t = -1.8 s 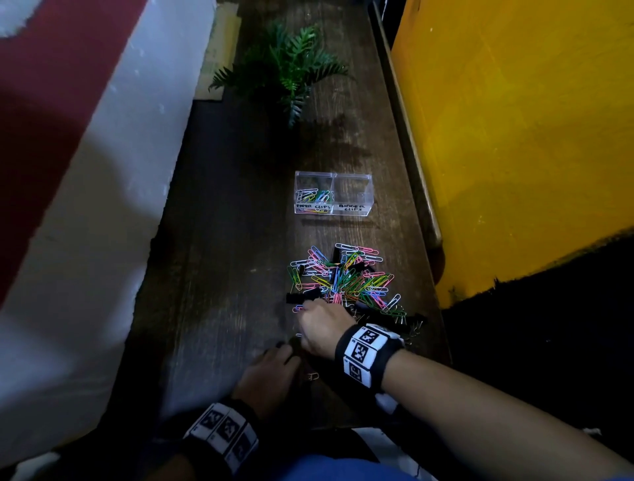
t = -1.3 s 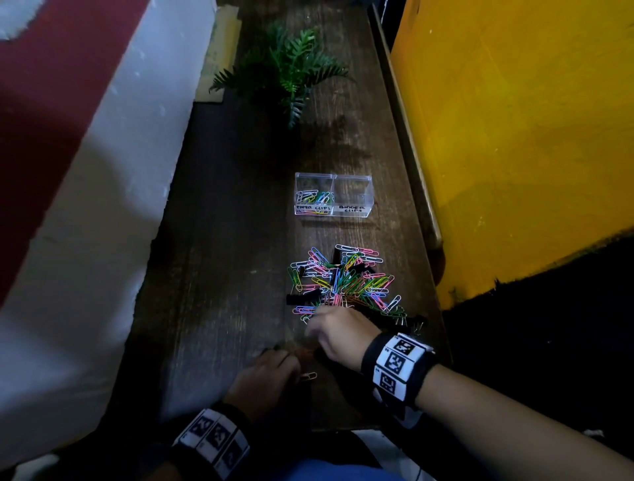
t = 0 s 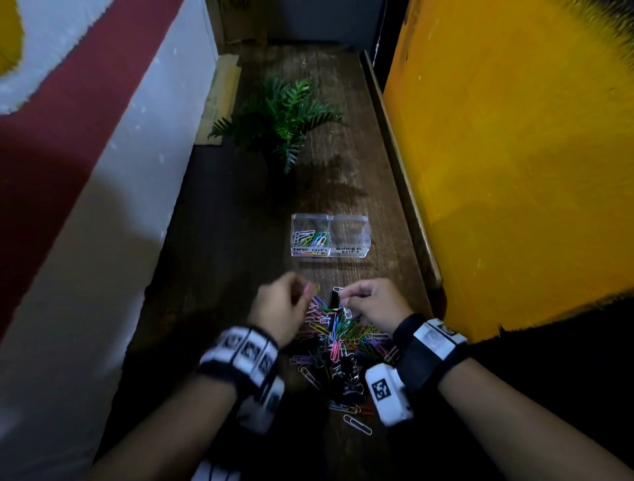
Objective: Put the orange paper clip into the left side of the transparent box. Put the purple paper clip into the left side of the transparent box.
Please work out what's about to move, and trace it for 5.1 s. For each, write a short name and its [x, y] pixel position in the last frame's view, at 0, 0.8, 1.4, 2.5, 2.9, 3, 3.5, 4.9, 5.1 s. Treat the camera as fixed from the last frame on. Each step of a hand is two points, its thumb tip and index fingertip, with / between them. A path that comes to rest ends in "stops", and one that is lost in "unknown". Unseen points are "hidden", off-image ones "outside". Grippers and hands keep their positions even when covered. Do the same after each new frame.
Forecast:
pale orange paper clip: [314, 290] [300, 242] hidden hidden hidden hidden hidden hidden hidden
white paper clip: [340, 292] [322, 229] hidden hidden hidden hidden hidden hidden hidden
white paper clip: [358, 424] [358, 424] [358, 424] [358, 424] [353, 448] [353, 441] [356, 441] [348, 448] [349, 449]
pale pink paper clip: [309, 377] [309, 377] [309, 377] [309, 377] [309, 377] [309, 377] [302, 394] [309, 429] [307, 423]
left hand: [311, 294]/[308, 293] [302, 255]/[305, 247] [300, 403]/[316, 390] [291, 454]/[300, 425] [292, 453]/[304, 414] [291, 454]/[304, 412] [296, 441]/[301, 408] [303, 435]/[293, 439] [313, 428]/[309, 415]
right hand: [345, 302]/[340, 299] [326, 229]/[318, 225] [329, 287]/[318, 275] [365, 440]/[361, 424] [373, 475]/[368, 459] [375, 480]/[363, 455] [374, 448]/[359, 434] [374, 472]/[357, 449] [368, 460]/[352, 434]

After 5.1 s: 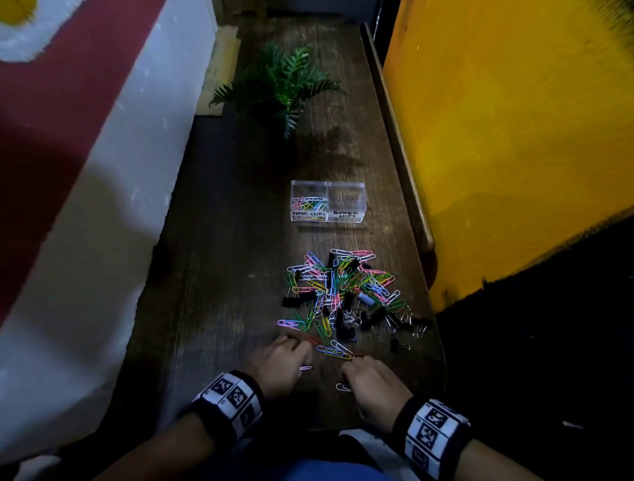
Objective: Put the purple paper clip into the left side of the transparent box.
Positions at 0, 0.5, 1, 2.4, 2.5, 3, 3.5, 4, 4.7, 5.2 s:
white paper clip: [343, 388] [340, 384] [339, 273] hidden hidden hidden hidden hidden hidden hidden
pale pink paper clip: [305, 368] [306, 366] [306, 209] hidden hidden hidden hidden hidden hidden hidden
blue paper clip: [328, 350] [328, 350] [328, 350] hidden hidden [309, 369] [305, 367] [306, 365] [312, 222] hidden
yellow paper clip: hidden hidden hidden [341, 363] [339, 365] [346, 371] [348, 362] [338, 367] [342, 281] [331, 219]
left hand: [310, 368]/[306, 359] [303, 358]/[303, 353] [309, 213]/[307, 211] [329, 366]/[328, 367] [323, 369]/[316, 369] [309, 376]/[298, 374] [302, 380]/[293, 380] [300, 367]/[294, 370] [300, 233]/[309, 231] [308, 205]/[310, 192]
right hand: [360, 396]/[345, 375] [349, 403]/[350, 394] [343, 285]/[344, 280] [357, 373]/[359, 364] [357, 368]/[362, 363] [359, 365]/[363, 363] [345, 367]/[352, 358] [345, 367]/[345, 367] [344, 289]/[352, 286] [332, 223]/[334, 221]

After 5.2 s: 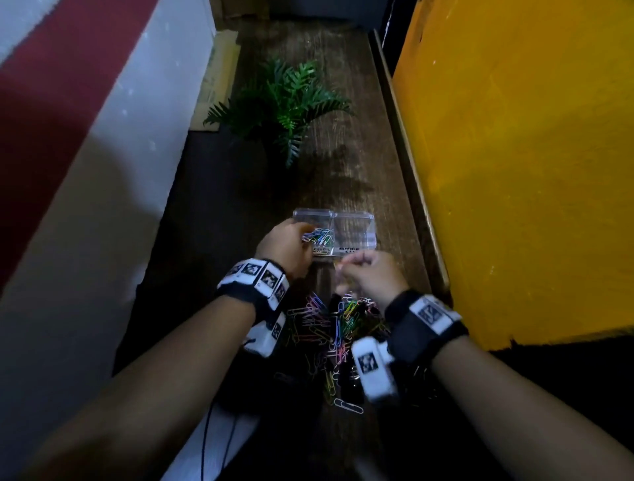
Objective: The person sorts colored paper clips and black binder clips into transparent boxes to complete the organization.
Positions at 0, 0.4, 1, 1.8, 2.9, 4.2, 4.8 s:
purple paper clip: [285, 384] [282, 387] [278, 393] [313, 411] [372, 387] [346, 247] hidden
left hand: [312, 244]/[314, 228] [288, 357]/[295, 347] [271, 407]/[277, 395] [307, 423]/[305, 423] [308, 412]/[305, 417] [312, 230]/[319, 231] [301, 382]/[310, 358]
right hand: [340, 270]/[342, 267] [327, 234]/[330, 226] [353, 425]/[349, 415] [315, 412]/[315, 398] [376, 376]/[381, 367] [355, 245]/[358, 239] [335, 231]/[329, 224]

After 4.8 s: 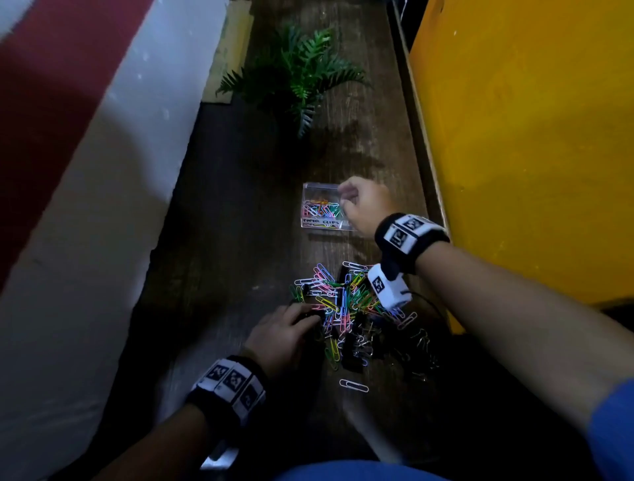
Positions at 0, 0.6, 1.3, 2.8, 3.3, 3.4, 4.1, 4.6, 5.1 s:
white paper clip: [354, 385] [354, 385] [352, 385] [353, 380] [293, 408] stops
black binder clip: hidden hidden [265, 348] [288, 367] stops
yellow paper clip: hidden hidden [294, 298] [281, 306] [275, 303] [275, 306] [281, 345] [282, 351] [281, 313]
green paper clip: hidden hidden [330, 359] [330, 359] [325, 354] [327, 355] [333, 381] hidden hidden
left hand: [307, 346]/[316, 325] [303, 332]/[324, 304] [273, 356]/[262, 337] [278, 294]/[279, 288] [275, 299]/[273, 297] [272, 299]/[272, 293] [267, 334]/[280, 327] [280, 350]/[287, 328] [275, 318]/[287, 308]
right hand: [344, 203]/[339, 195] [383, 370]/[379, 364] [359, 416]/[363, 401] [358, 385]/[359, 381] [338, 388]/[327, 368] [336, 384]/[328, 361] [340, 390]/[334, 373] [341, 420]/[343, 405] [344, 383]/[345, 380]

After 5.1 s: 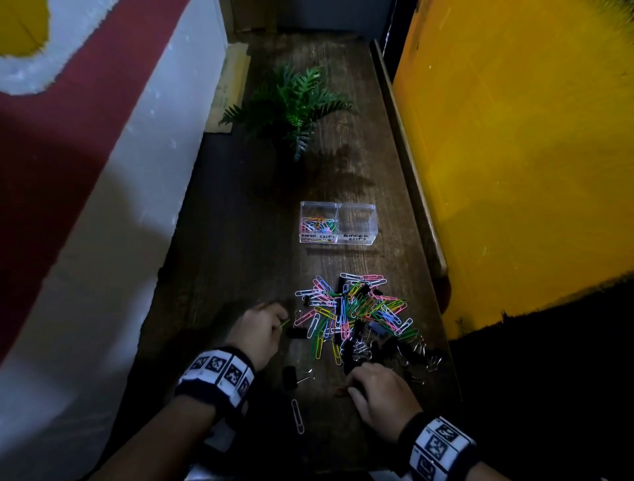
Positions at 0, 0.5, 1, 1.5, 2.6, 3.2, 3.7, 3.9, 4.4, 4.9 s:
orange paper clip: [341, 392] [353, 339] [334, 221] hidden hidden hidden hidden hidden hidden hidden
yellow paper clip: [337, 353] [337, 353] [337, 353] [337, 353] hidden [355, 388] [365, 375] [371, 372] [341, 254] hidden
left hand: [278, 329]/[289, 318] [314, 214]/[320, 214] [286, 310]/[294, 305] [312, 409]/[308, 373] [319, 346]/[313, 336] [309, 342]/[311, 344] [317, 229]/[317, 225] [319, 212]/[323, 213] [286, 275]/[294, 268] [308, 346]/[316, 337]
right hand: [347, 389]/[347, 386] [358, 349]/[352, 339] [338, 228]/[329, 226] [337, 281]/[328, 277] [354, 393]/[347, 386] [361, 387]/[350, 374] [363, 369]/[365, 367] [368, 367]/[370, 365] [343, 256]/[343, 255] [334, 235]/[330, 235]

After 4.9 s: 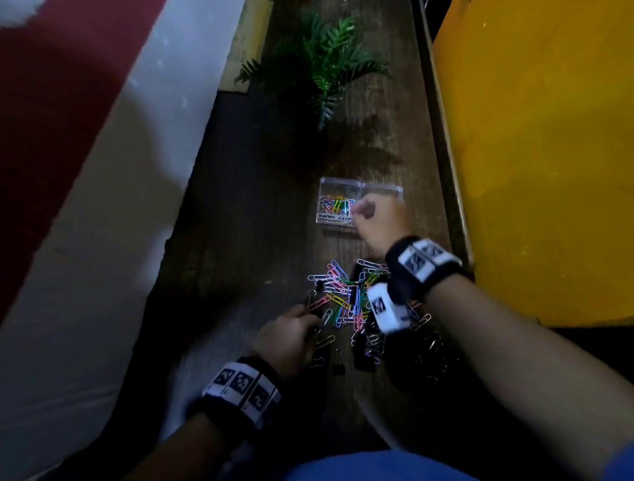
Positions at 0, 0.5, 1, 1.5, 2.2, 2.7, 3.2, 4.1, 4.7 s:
yellow paper clip: [325, 342] [319, 348] [318, 351] [354, 302] [395, 244] [400, 252] [391, 247] [371, 236] hidden
white paper clip: [326, 317] [314, 326] [308, 329] [311, 336] [323, 251] [318, 261] [319, 260] hidden hidden
pink paper clip: hidden [392, 267] [392, 267] [392, 267] [392, 267] [395, 264] [392, 280] [369, 240] hidden
left hand: [318, 335]/[327, 325] [313, 343]/[316, 336] [302, 329]/[303, 322] [300, 328]/[302, 332] [318, 269]/[323, 267] [317, 275]/[314, 272] [311, 269]/[311, 269] [307, 235]/[312, 231] [308, 333]/[316, 314]
right hand: [356, 219]/[351, 218] [337, 361]/[326, 346] [330, 360]/[337, 363] [386, 307]/[373, 306] [391, 263]/[391, 259] [398, 266]/[400, 271] [394, 288]/[395, 290] [370, 251]/[372, 252] [353, 232]/[350, 227]

